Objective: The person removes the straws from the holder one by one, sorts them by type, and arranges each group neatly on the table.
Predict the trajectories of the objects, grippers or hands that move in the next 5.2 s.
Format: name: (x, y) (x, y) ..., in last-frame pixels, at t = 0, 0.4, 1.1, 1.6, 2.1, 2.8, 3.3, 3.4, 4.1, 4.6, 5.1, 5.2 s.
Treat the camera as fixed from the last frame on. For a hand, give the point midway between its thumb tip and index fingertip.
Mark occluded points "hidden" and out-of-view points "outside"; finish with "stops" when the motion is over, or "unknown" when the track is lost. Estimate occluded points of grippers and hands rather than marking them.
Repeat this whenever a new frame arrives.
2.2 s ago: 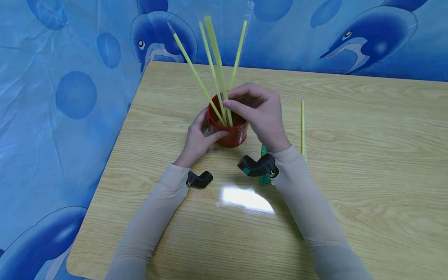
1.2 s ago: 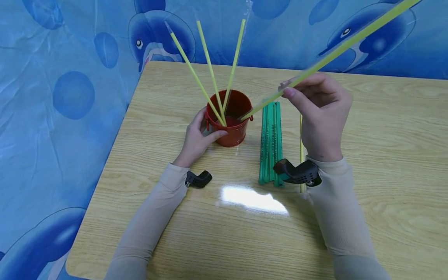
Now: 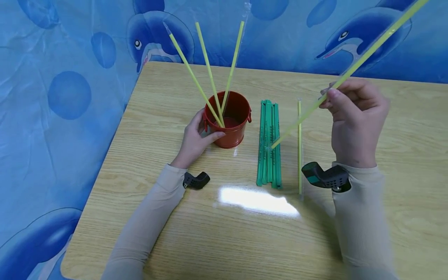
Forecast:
yellow wrapped straw: (340, 82) (331, 110) (316, 136) (315, 144) (310, 149) (308, 148) stops
right hand: (334, 88) (330, 116) (321, 131) (318, 138) (313, 142) (311, 141) (312, 140) (313, 140) (313, 136) (306, 127) (291, 111) unknown

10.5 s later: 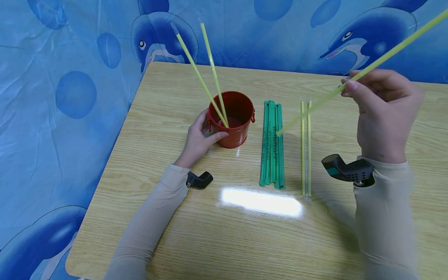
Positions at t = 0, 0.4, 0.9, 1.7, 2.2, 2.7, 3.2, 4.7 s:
yellow wrapped straw: (354, 79) (370, 94) (376, 110) (339, 138) (326, 146) (321, 150) (318, 151) (313, 151)
right hand: (354, 80) (370, 94) (374, 111) (344, 133) (330, 135) (326, 136) (322, 138) (320, 133)

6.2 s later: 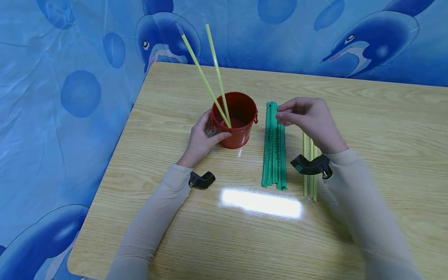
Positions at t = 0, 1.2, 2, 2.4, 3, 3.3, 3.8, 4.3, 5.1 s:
yellow wrapped straw: (218, 75) (218, 75) (218, 75) (217, 75) (220, 74) (222, 72) (232, 67) (245, 60) (285, 59)
right hand: (281, 112) (236, 92) (224, 84) (223, 90) (225, 89) (226, 88) (234, 81) (244, 75) (282, 66)

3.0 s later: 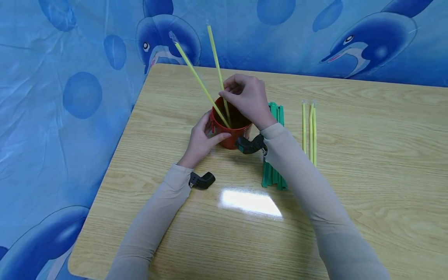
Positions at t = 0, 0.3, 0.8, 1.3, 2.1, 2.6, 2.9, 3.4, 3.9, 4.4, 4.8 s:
yellow wrapped straw: (220, 75) (223, 74) (233, 68) (245, 61) (285, 60) (312, 77) (327, 86) (352, 101) (368, 113) (354, 122) (334, 139)
right hand: (225, 90) (226, 89) (234, 82) (244, 76) (282, 67) unknown

